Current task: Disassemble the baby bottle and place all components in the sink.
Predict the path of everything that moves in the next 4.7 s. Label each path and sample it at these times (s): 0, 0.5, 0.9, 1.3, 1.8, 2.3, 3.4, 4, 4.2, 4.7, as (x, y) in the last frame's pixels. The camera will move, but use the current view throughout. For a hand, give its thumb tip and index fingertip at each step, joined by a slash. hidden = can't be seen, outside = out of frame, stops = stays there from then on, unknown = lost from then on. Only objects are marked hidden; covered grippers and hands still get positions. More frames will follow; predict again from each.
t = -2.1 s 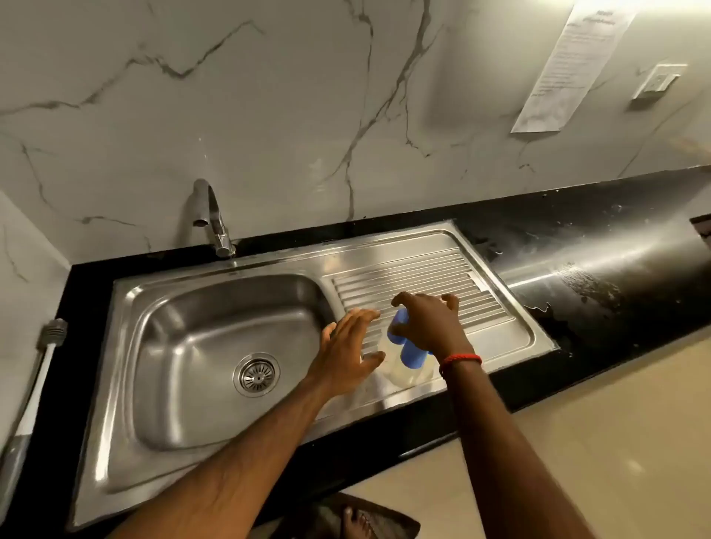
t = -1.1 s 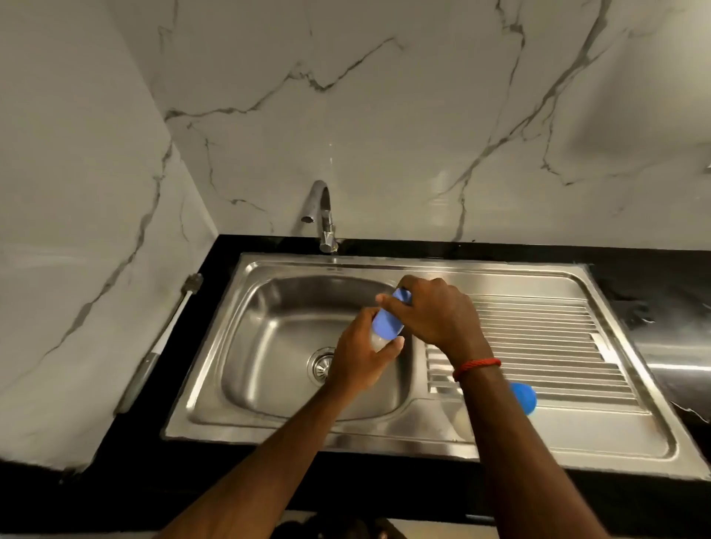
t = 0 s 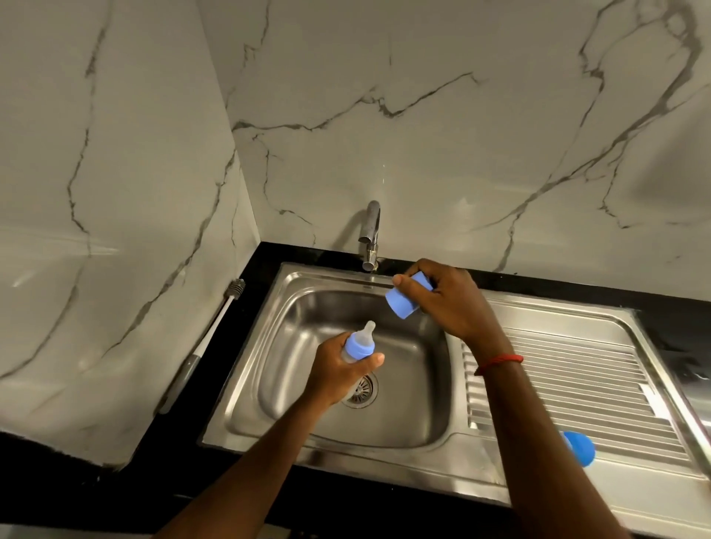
small clear baby bottle: (351, 360) (327, 344) (328, 345) (333, 355) (337, 359) (332, 359) (307, 353) (313, 350) (314, 351) (307, 345)
periwinkle bottle cap: (408, 296) (379, 319) (385, 373) (383, 397) stops
periwinkle screw ring: (359, 347) (336, 336) (340, 341) (343, 353) (348, 358) (348, 360) (323, 348) (331, 348) (327, 343) (350, 332)
clear silicone nipple: (367, 331) (341, 327) (344, 334) (347, 349) (352, 353) hidden (333, 344) (339, 342) (341, 341) (362, 334)
left hand: (380, 357)/(365, 355) (360, 345)/(348, 328) (358, 353)/(348, 333) (359, 370)/(350, 346) (363, 372)/(354, 350) (361, 372)/(352, 355) (329, 375)/(325, 350) (333, 367)/(326, 347) (334, 369)/(327, 348) (336, 362)/(324, 338)
right hand: (398, 278)/(407, 284) (373, 327)/(380, 310) (383, 385)/(382, 367) (384, 397)/(380, 391) (384, 389)/(385, 364) (336, 351)/(351, 354) (318, 355)/(320, 338) (318, 342)/(328, 338) (324, 354)/(322, 336) (343, 348)/(344, 323)

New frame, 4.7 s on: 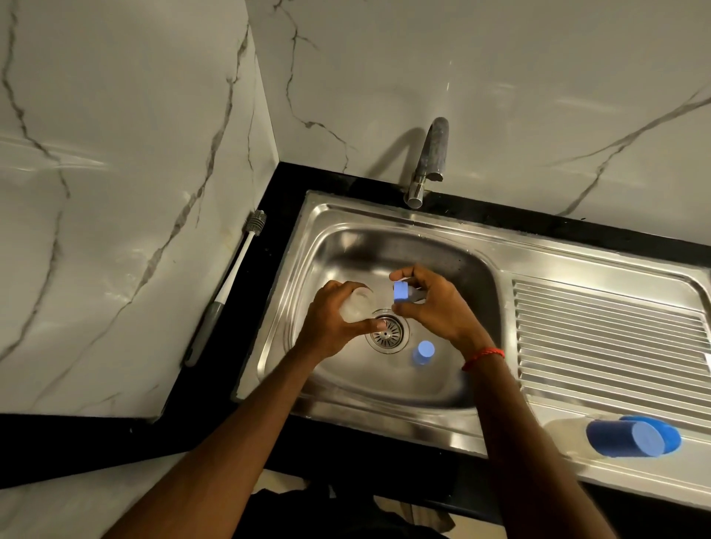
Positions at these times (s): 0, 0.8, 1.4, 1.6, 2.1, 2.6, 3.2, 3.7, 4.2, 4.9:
small clear baby bottle: (355, 307) (350, 348) (346, 353) (341, 358) (341, 358) (341, 358) (341, 358) (341, 358) (341, 358) hidden
periwinkle screw ring: (401, 290) (401, 313) (396, 313) (391, 312) (380, 287) (383, 284) (381, 290) (388, 299) (406, 288) (422, 304)
clear silicone nipple: (417, 293) (415, 318) (411, 317) (407, 315) (397, 281) (393, 284) hidden hidden hidden hidden
left hand: (385, 324)/(368, 293) (335, 357)/(357, 343) (348, 379)/(354, 343) (361, 363)/(363, 301) (381, 285)/(386, 273) (381, 282)/(387, 270) (376, 285)/(385, 275) (387, 293)/(396, 283) (415, 280)/(412, 273) (424, 295)/(431, 291)
right hand: (393, 307)/(394, 279) (394, 327)/(396, 301) (389, 328)/(393, 300) (385, 326)/(395, 301) (389, 290)/(391, 272) (393, 283)/(394, 274) (387, 281)/(392, 280) (398, 293)/(405, 293) (415, 278)/(417, 277) (424, 292)/(431, 290)

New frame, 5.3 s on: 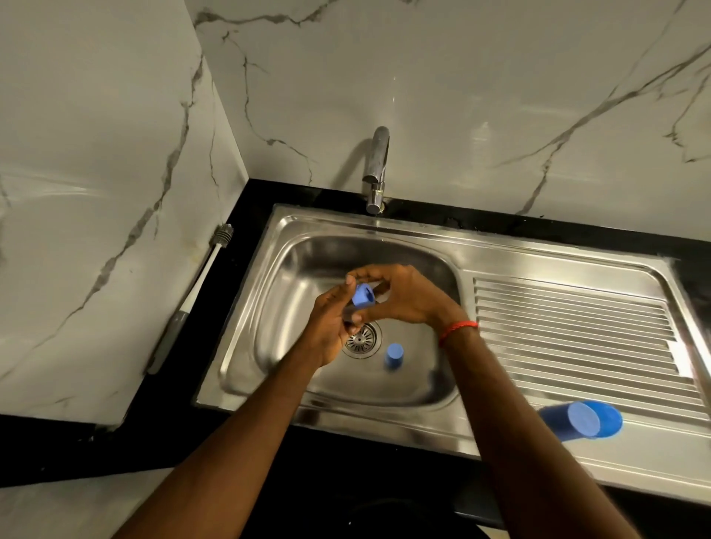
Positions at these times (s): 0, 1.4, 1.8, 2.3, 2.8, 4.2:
periwinkle screw ring: (362, 296) (390, 321) (387, 356) hidden hidden (410, 386)
clear silicone nipple: (351, 311) (368, 326) (371, 345) (373, 367) (375, 386) (375, 386)
left hand: (351, 279)/(370, 291) (364, 326)/(365, 317) (366, 332)/(363, 330) (367, 336)/(365, 337) (376, 340)/(374, 341) (424, 333)/(422, 304)
right hand: (355, 312)/(350, 280) (365, 325)/(372, 320) (381, 363)/(378, 355) (377, 376)/(383, 371) (401, 394)/(400, 391) (419, 326)/(431, 319)

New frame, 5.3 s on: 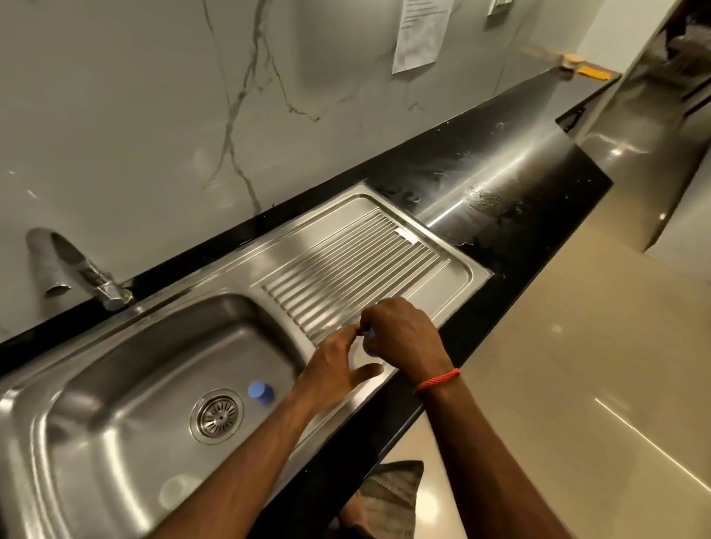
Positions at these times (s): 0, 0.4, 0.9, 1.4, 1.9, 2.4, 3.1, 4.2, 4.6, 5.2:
tall clear baby bottle: (360, 353) (288, 355) (217, 411) (134, 475) (112, 475) (103, 450) (97, 462) (128, 441) (135, 436) (115, 444)
periwinkle bottle cap: (369, 332) (290, 332) (191, 393) (146, 372) (170, 408) (149, 423) hidden hidden hidden hidden
periwinkle screw ring: hidden hidden hidden (113, 471) (75, 465) (73, 435) (53, 452) (108, 430) (121, 428) (119, 388)
clear silicone nipple: hidden hidden hidden (113, 457) (67, 451) (66, 432) (43, 448) (118, 412) (127, 396) (141, 374)
left hand: (382, 364)/(371, 327) (313, 348)/(296, 322) (223, 391)/(208, 373) (150, 451)/(139, 465) (104, 467)/(85, 452) (100, 429)/(60, 424) (76, 442)/(47, 439) (137, 449)/(116, 442) (143, 449)/(117, 435) (120, 441)/(100, 420)
right hand: (369, 335)/(361, 324) (279, 329)/(279, 310) (143, 381)/(189, 376) (119, 386)/(125, 374) (167, 409)/(152, 406) (149, 436)/(143, 423) (138, 445)/(126, 424) (106, 457)/(68, 444) (85, 433)/(104, 432) (126, 404)/(107, 373)

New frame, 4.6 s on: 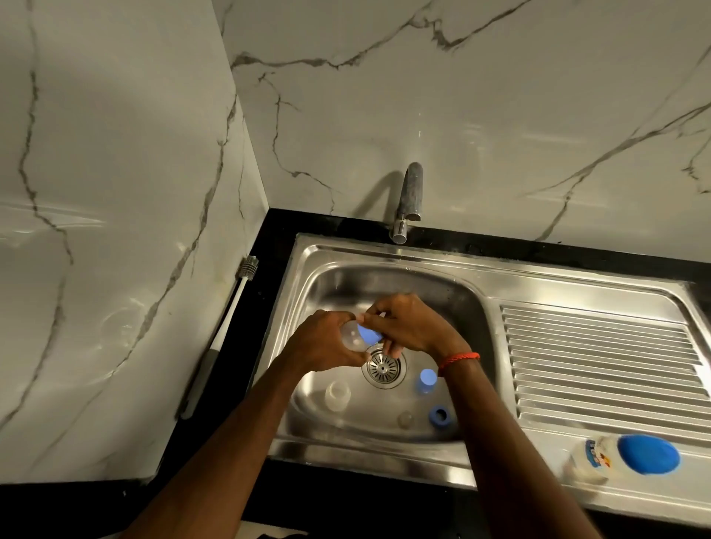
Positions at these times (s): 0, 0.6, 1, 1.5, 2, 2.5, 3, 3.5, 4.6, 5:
tall clear baby bottle: (352, 336) (346, 332) (365, 334) (362, 334) (363, 341) (366, 332) (369, 331) (371, 341) (337, 335) (330, 359)
periwinkle screw ring: (370, 332) (391, 308) (390, 308) (389, 316) (386, 324) (397, 316) (433, 329) (433, 347) (365, 353) (368, 344)
clear silicone nipple: (392, 317) (409, 310) (406, 307) (400, 315) (398, 314) (396, 313) (394, 312) (408, 351) (355, 358) (351, 368)
left hand: (370, 357)/(358, 331) (370, 342)/(363, 315) (388, 313)/(382, 307) (386, 313)/(383, 308) (384, 323)/(380, 316) (389, 311)/(382, 300) (389, 311)/(382, 305) (390, 318)/(380, 320) (352, 345)/(344, 322) (338, 368)/(334, 347)
right hand: (359, 319)/(365, 327) (388, 321)/(392, 291) (388, 323)/(395, 298) (403, 315)/(405, 309) (396, 318)/(404, 317) (396, 319)/(387, 293) (402, 310)/(405, 302) (412, 353)/(415, 346) (358, 358)/(355, 352) (352, 367)/(350, 357)

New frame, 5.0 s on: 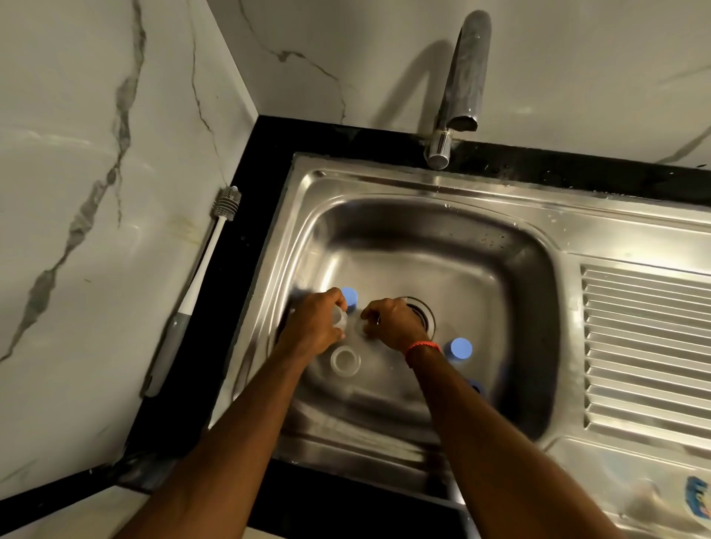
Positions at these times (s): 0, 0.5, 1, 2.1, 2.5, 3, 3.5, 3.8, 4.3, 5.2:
periwinkle screw ring: (387, 301) (392, 288) (372, 287) (375, 301) (375, 301) (375, 301) (375, 301) (375, 301) (375, 301) hidden
printed baby bottle with blue collar: (694, 497) (694, 497) (694, 497) (694, 497) (694, 497) (706, 492) (605, 356) (533, 336) (469, 334) (436, 313)
bright blue domed cap: outside outside outside outside outside outside outside (632, 376) (547, 373) (539, 302)
left hand: (345, 334)/(341, 308) (333, 334)/(344, 313) (340, 322)/(343, 283) (607, 412)/(590, 314) outside outside (678, 449)/(673, 351) (591, 407)/(583, 339) (545, 416)/(542, 368) (482, 324)/(468, 294)
right hand: (366, 328)/(364, 314) (389, 301)/(387, 285) (368, 307)/(370, 276) (581, 359)/(621, 326) outside outside outside (620, 331)/(630, 343) (533, 327)/(544, 357) (529, 290)/(535, 275)

